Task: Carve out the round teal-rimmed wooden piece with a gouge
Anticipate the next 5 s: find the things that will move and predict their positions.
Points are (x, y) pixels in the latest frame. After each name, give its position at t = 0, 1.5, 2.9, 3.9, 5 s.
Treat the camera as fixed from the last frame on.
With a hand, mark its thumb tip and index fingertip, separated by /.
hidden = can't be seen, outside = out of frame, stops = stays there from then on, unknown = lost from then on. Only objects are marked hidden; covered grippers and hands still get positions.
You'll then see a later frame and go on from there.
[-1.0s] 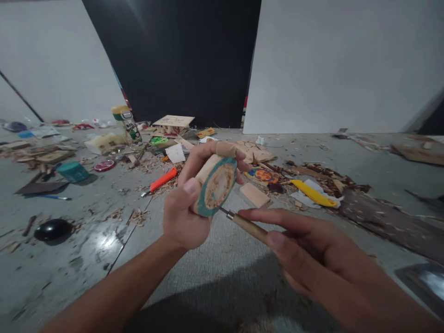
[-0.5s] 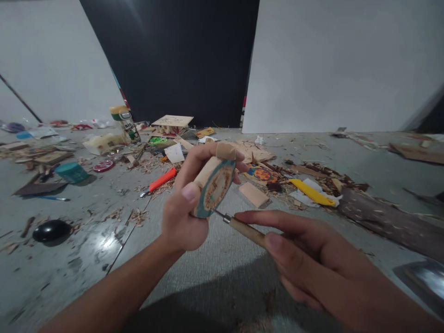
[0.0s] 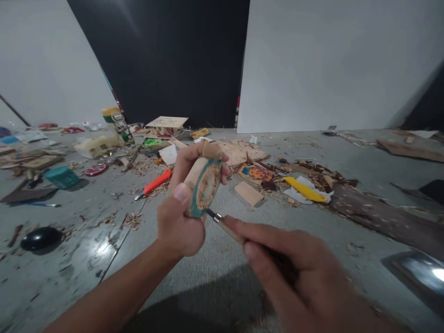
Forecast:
round teal-rimmed wooden piece: (203, 186) (208, 186) (211, 187) (200, 186) (220, 189)
wooden-handled gouge: (239, 237) (240, 221) (249, 221) (248, 228) (245, 227)
left hand: (187, 176)/(215, 156) (202, 174)/(219, 162) (212, 175)/(235, 163) (192, 175)/(222, 154) (220, 178)/(245, 170)
right hand: (244, 245)/(220, 223) (239, 224)/(224, 212) (252, 218)/(240, 212) (260, 225)/(232, 230) (240, 219)/(250, 254)

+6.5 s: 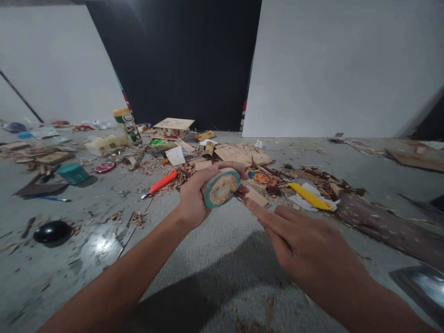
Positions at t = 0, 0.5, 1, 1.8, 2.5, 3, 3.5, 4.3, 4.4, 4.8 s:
round teal-rimmed wooden piece: (221, 188) (220, 190) (224, 188) (229, 184) (224, 211) (224, 217) stops
wooden-handled gouge: (254, 207) (246, 209) (279, 182) (321, 217) (245, 187) (239, 189) (247, 192) (244, 195) (256, 188) (237, 200)
left hand: (220, 167)/(243, 169) (219, 175)/(236, 179) (234, 222)/(239, 206) (233, 190)/(247, 164) (224, 233)/(225, 205) (230, 238)/(219, 211) stops
right hand: (273, 224)/(243, 203) (251, 212)/(236, 205) (282, 188)/(270, 182) (349, 210)/(300, 219) (244, 161)/(252, 182) (236, 170)/(247, 189) (241, 179)/(253, 197) (249, 176)/(260, 196) (248, 175)/(259, 195) (245, 176)/(255, 199)

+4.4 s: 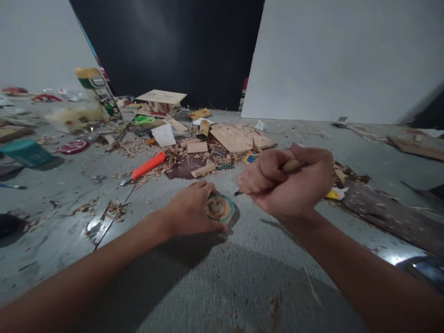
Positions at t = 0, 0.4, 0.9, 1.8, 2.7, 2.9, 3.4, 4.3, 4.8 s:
round teal-rimmed wooden piece: (220, 208) (217, 208) (219, 209) hidden (226, 222) (230, 226) stops
wooden-handled gouge: (271, 176) (242, 192) (248, 187) (238, 192) (237, 190) (241, 193) (241, 188) (241, 189) (240, 185)
right hand: (262, 157)/(271, 185) (256, 159)/(264, 190) (251, 159)/(259, 191) (244, 163)/(256, 190) (238, 144)/(244, 181) (239, 157)/(250, 185) (246, 147)/(249, 188) (249, 148)/(250, 183) (245, 154)/(247, 180)

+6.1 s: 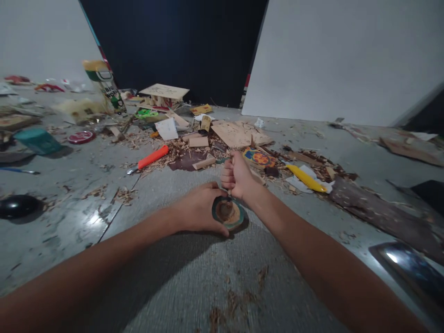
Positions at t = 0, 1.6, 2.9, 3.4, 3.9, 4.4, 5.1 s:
wooden-handled gouge: (230, 179) (230, 181) (245, 182) (244, 190) (254, 208) (258, 186) (261, 187)
left hand: (230, 239)/(229, 204) (234, 238)/(227, 206) (233, 231)/(226, 204) (234, 232)/(227, 204) (240, 229)/(229, 206) (248, 236)/(229, 203) (243, 244)/(229, 201)
right hand: (227, 151)/(219, 158) (220, 154)/(216, 156) (246, 150)/(252, 181) (249, 155)/(257, 188) (258, 189)/(264, 216) (269, 155)/(264, 189) (277, 150)/(273, 183)

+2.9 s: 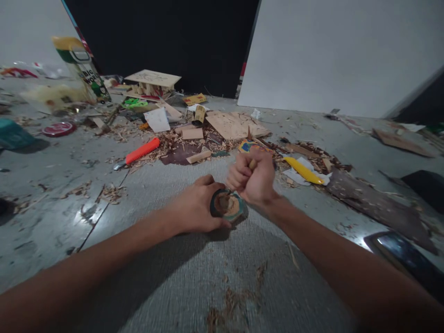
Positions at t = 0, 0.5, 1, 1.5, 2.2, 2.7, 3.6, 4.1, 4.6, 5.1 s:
round teal-rimmed wooden piece: (228, 206) (228, 208) (229, 207) (234, 209) (232, 214) stops
wooden-handled gouge: (244, 177) (244, 186) (255, 205) (259, 181) (262, 181) (259, 184) (256, 186) (260, 181) (260, 180) (256, 185)
left hand: (231, 228)/(224, 200) (233, 229)/(225, 200) (239, 226)/(226, 201) (247, 232)/(227, 198) (243, 241)/(227, 197) stops
right hand: (245, 142)/(252, 175) (249, 147)/(258, 183) (261, 185)/(266, 213) (271, 147)/(265, 184) (279, 141)/(275, 178) (275, 146)/(269, 182) (270, 164)/(271, 182) (276, 143)/(273, 180) (271, 157)/(271, 178) (266, 165)/(268, 182)

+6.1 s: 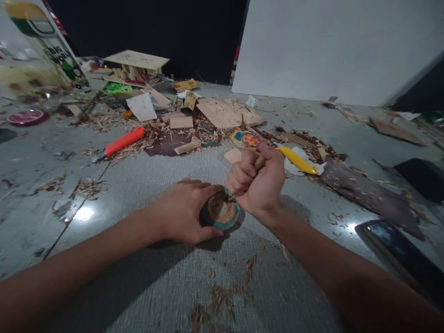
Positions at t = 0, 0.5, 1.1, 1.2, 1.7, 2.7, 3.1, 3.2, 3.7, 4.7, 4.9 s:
wooden-handled gouge: (248, 176) (247, 178) (247, 189) (248, 184) (242, 199) (253, 181) (247, 185) (247, 185) (248, 179) (249, 186) (250, 184)
left hand: (221, 233)/(221, 199) (210, 235)/(224, 197) (220, 231)/(217, 204) (220, 230)/(217, 204) (221, 226)/(217, 199) (234, 244)/(213, 205) (233, 245)/(213, 203) (233, 245)/(212, 204) (231, 245)/(215, 203) (234, 246)/(213, 205) (235, 246)/(215, 204)
right hand: (259, 139)/(259, 175) (260, 133)/(260, 177) (253, 155)/(264, 192) (253, 154)/(264, 191) (253, 168)/(262, 208) (268, 148)/(267, 186) (255, 154)/(261, 189) (254, 152)/(260, 188) (263, 142)/(260, 179) (256, 147)/(263, 189) (268, 142)/(265, 185)

